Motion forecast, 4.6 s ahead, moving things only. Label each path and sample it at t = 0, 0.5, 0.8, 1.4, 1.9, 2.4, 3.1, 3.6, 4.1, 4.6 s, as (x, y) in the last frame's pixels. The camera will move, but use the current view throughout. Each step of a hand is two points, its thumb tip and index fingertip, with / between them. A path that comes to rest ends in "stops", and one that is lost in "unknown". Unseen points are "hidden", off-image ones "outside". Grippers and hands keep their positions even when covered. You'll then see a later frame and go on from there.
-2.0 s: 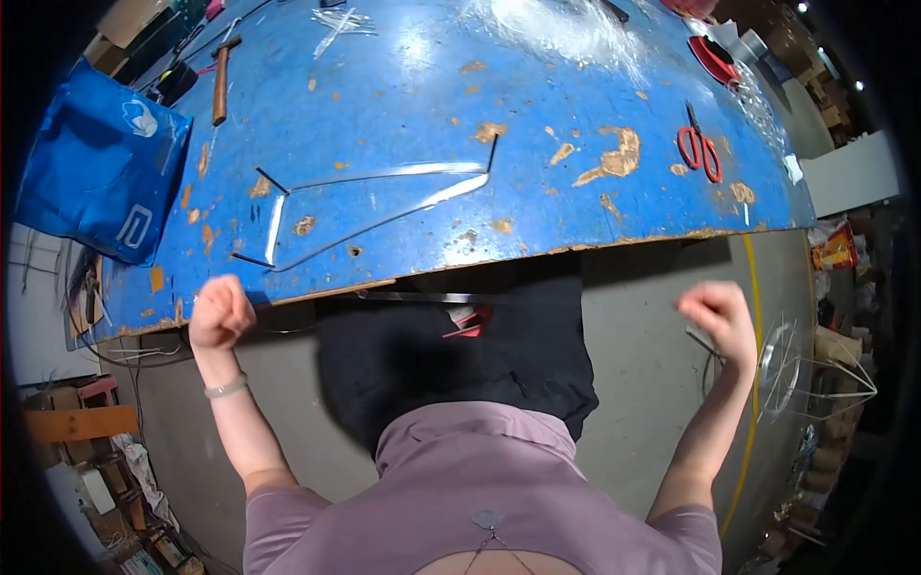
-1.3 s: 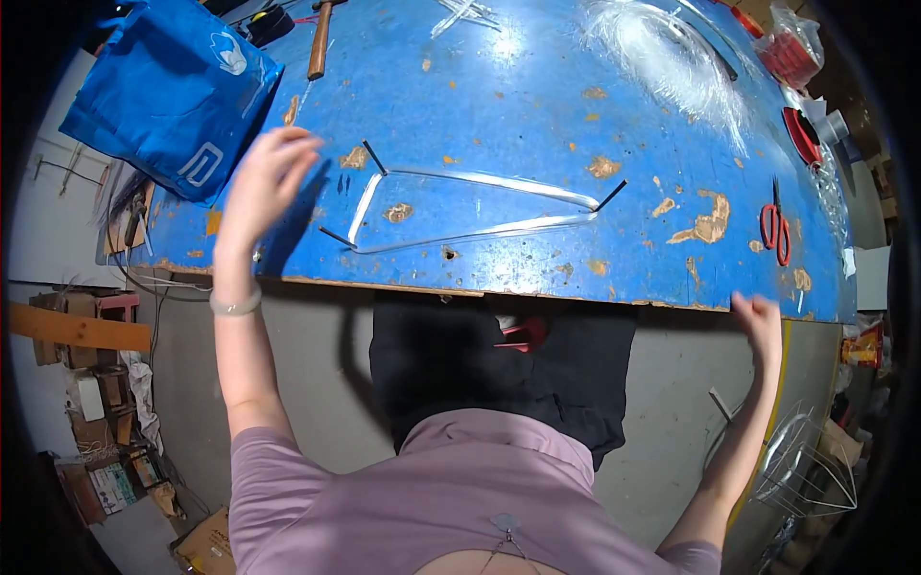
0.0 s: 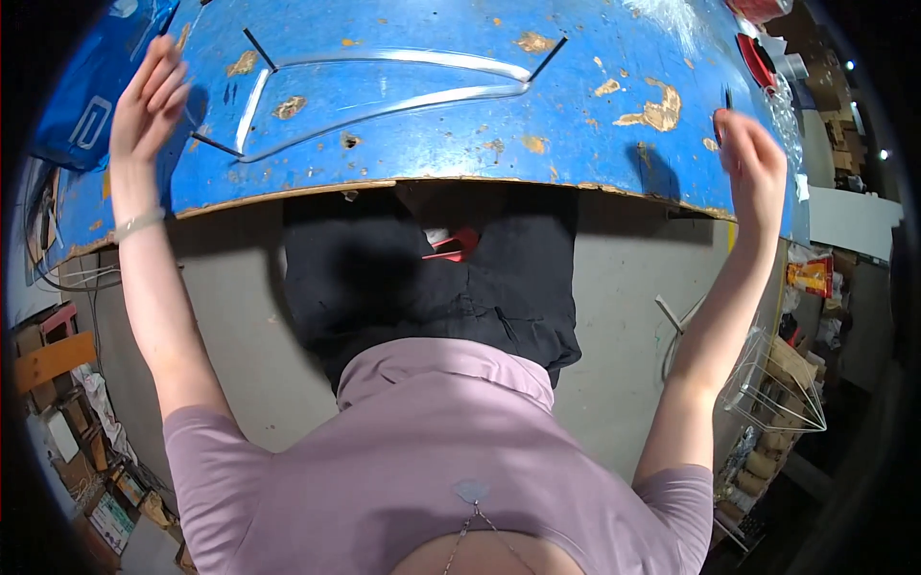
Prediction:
thin clear plastic strip: (439, 98) (426, 102) (588, 217) (601, 387) (511, 231) (421, 90) (582, 211) (635, 460) (433, 202) (394, 109)
left hand: (152, 54)/(166, 55) (204, 94)/(215, 74) (345, 97)/(356, 76) (486, 346)/(477, 357) (227, 189)/(235, 217) (197, 62)/(198, 71) (195, 116)/(190, 96) (615, 452)/(598, 452) (138, 171)/(153, 207) (262, 56)/(268, 42)
right hand: (729, 123)/(716, 125) (689, 212)/(694, 238) (647, 361)/(644, 366) (663, 430)/(659, 423) (667, 278)/(659, 267) (638, 20)/(626, 26) (639, 314)/(636, 328) (650, 454)/(649, 455) (697, 232)/(692, 231) (656, 92)/(671, 112)

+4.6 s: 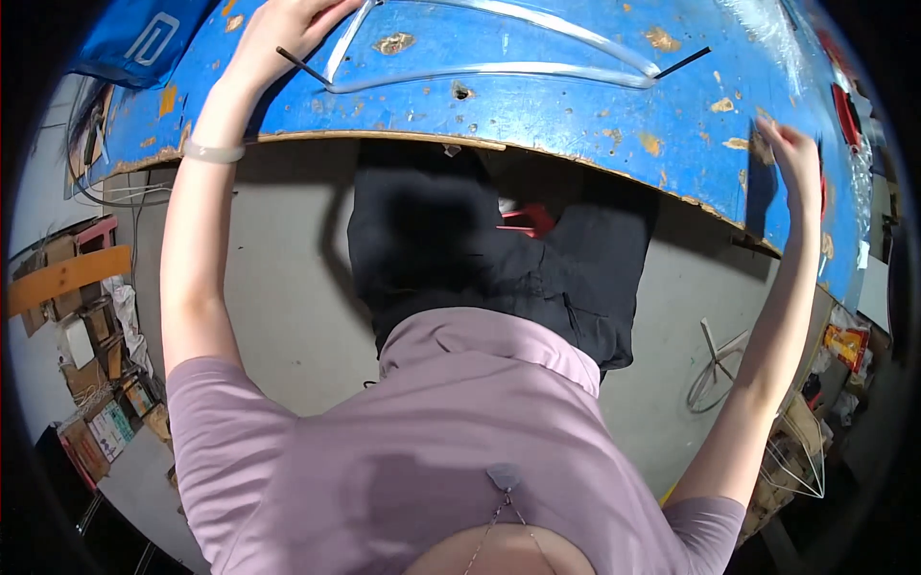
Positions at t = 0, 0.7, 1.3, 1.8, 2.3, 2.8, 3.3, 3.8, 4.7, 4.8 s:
thin clear plastic strip: (497, 69) (678, 229) (525, 283) (518, 67) (662, 209) (597, 324) (489, 68) (508, 92) (532, 290) (544, 242)
left hand: outside (712, 420)/(728, 401) (249, 233)/(266, 239) outside (710, 363)/(704, 329) (499, 300)/(481, 317) (197, 11)/(230, 0) outside (258, 202)/(277, 232) (209, 159)/(234, 194)
right hand: (756, 116)/(765, 140) (692, 423)/(690, 424) (740, 367)/(740, 357) (753, 97)/(756, 115) (679, 388)/(678, 391) (708, 444)/(709, 440) (787, 88)/(775, 94) (759, 240)/(758, 259) (730, 388)/(731, 386) (752, 321)/(751, 323)

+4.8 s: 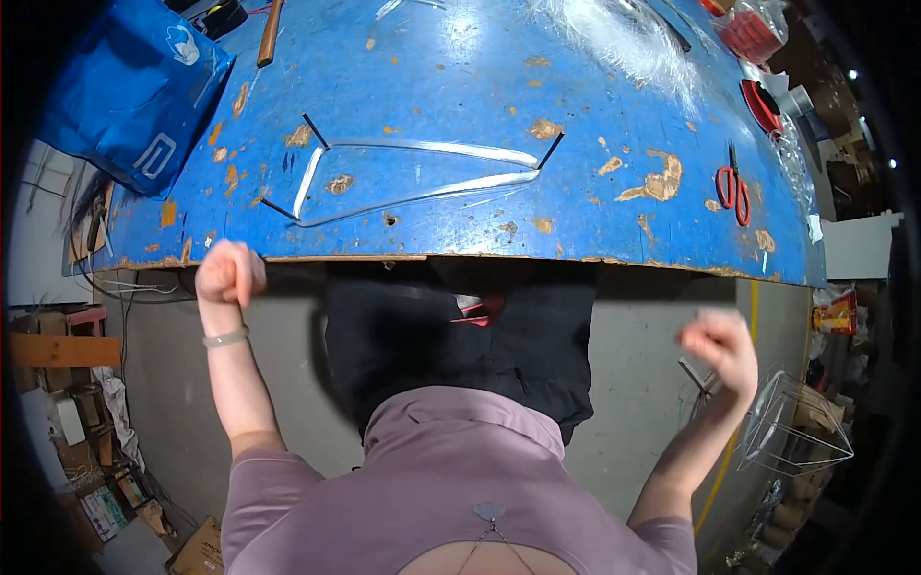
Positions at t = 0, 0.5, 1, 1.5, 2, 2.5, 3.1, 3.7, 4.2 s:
thin clear plastic strip: (460, 319) (455, 209) (603, 291) (637, 497) (456, 261) (434, 199) (600, 292) (483, 349) (404, 193)
left hand: (221, 266)/(238, 295) (303, 112)/(305, 125) (284, 159)/(294, 151) (601, 488)/(571, 481) (250, 238)/(255, 269) (308, 115)/(310, 119) (670, 401)/(675, 367) (324, 320)/(323, 342) (226, 138)/(244, 160)
right hand: (684, 342)/(687, 345) (667, 153)/(676, 177) (672, 396)/(672, 416) (654, 500)/(658, 498) (672, 307)/(674, 305) (631, 117)/(641, 133) (664, 425)/(666, 432) (688, 403)/(695, 400) (658, 152)/(654, 159)

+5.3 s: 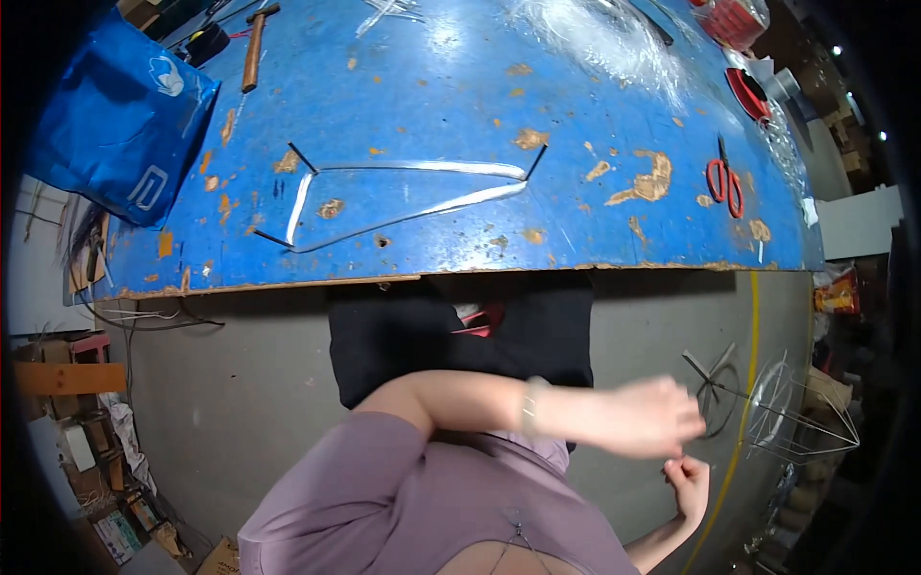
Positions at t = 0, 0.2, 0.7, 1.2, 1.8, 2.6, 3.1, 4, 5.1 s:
thin clear plastic strip: (597, 316) (648, 498) (473, 287) (428, 211) (603, 283) (423, 280) (425, 215) (649, 480) (437, 214)
left hand: (666, 449)/(680, 428) (625, 498)/(615, 496) (213, 274)/(229, 290) (306, 142)/(305, 141) (661, 463)/(669, 434) (277, 286)/(283, 302) (293, 138)/(304, 145) (618, 480)/(611, 468) (249, 154)/(240, 130)
right hand: (669, 459)/(667, 470) (663, 491)/(666, 494) (684, 309)/(682, 306) (654, 168)/(663, 190) (650, 462)/(651, 468) (629, 285)/(631, 284) (593, 101)/(597, 113) (674, 474)/(677, 477) (642, 213)/(653, 234)

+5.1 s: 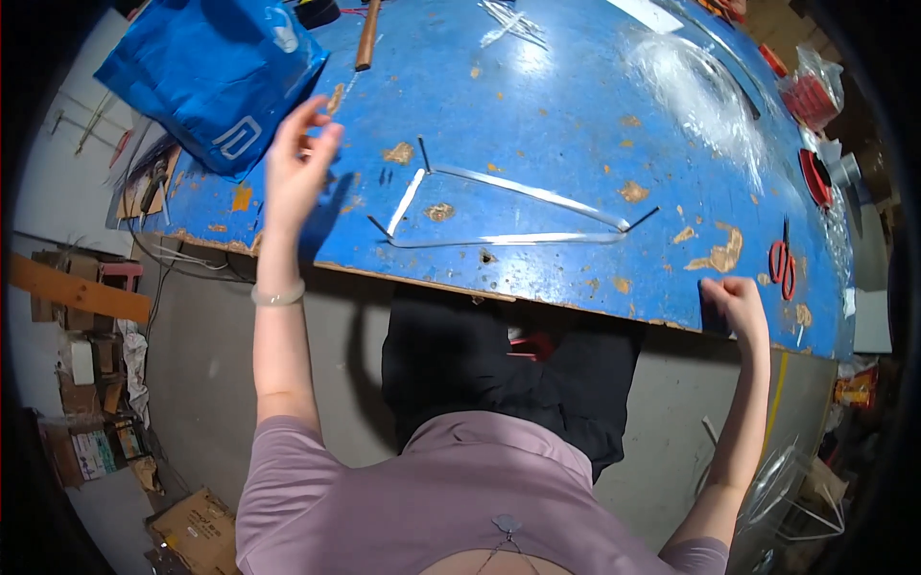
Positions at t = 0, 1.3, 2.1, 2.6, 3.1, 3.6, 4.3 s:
thin clear plastic strip: (518, 239) (543, 240) (644, 336) (548, 389) (511, 227) (531, 287) (558, 387)
left hand: (362, 136)/(355, 109) (321, 145)/(334, 167) (680, 452)/(705, 426) (392, 318)/(393, 338) (373, 138)/(384, 137) (627, 358)/(627, 342) (459, 373)/(453, 382)
right hand: (705, 279)/(710, 300) (734, 237)/(726, 248) (673, 480)/(674, 490) (712, 461)/(712, 462) (691, 172)/(691, 189) (680, 459)/(682, 470) (701, 414)/(700, 408)

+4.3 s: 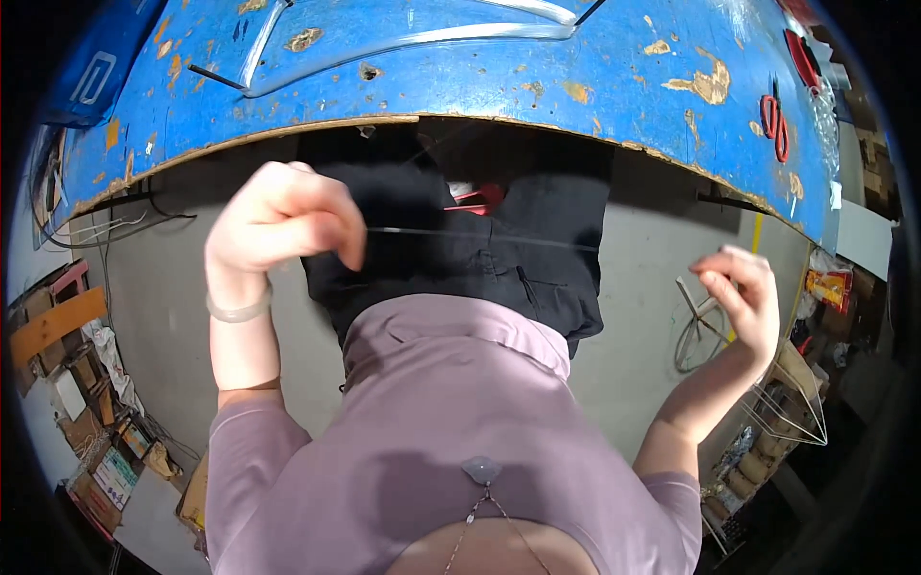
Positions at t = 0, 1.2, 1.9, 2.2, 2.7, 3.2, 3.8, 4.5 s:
thin clear plastic strip: (504, 239) (606, 47) (566, 52) (556, 44) (635, 125) (609, 173) (477, 106) (415, 46)
left hand: (341, 238)/(346, 253) (480, 21)/outside (499, 47)/(467, 40) (519, 51)/(498, 40) (517, 26)/(488, 32) (639, 394)/(628, 374) (125, 127)/(156, 124) (238, 55)/(242, 47)
right hand: (703, 279)/(701, 271) (659, 56)/(667, 69) (656, 71)/(653, 76) (650, 70)/(649, 73) (682, 200)/(679, 206) (631, 398)/(630, 395) (738, 131)/(724, 123) (673, 123)/(684, 155)

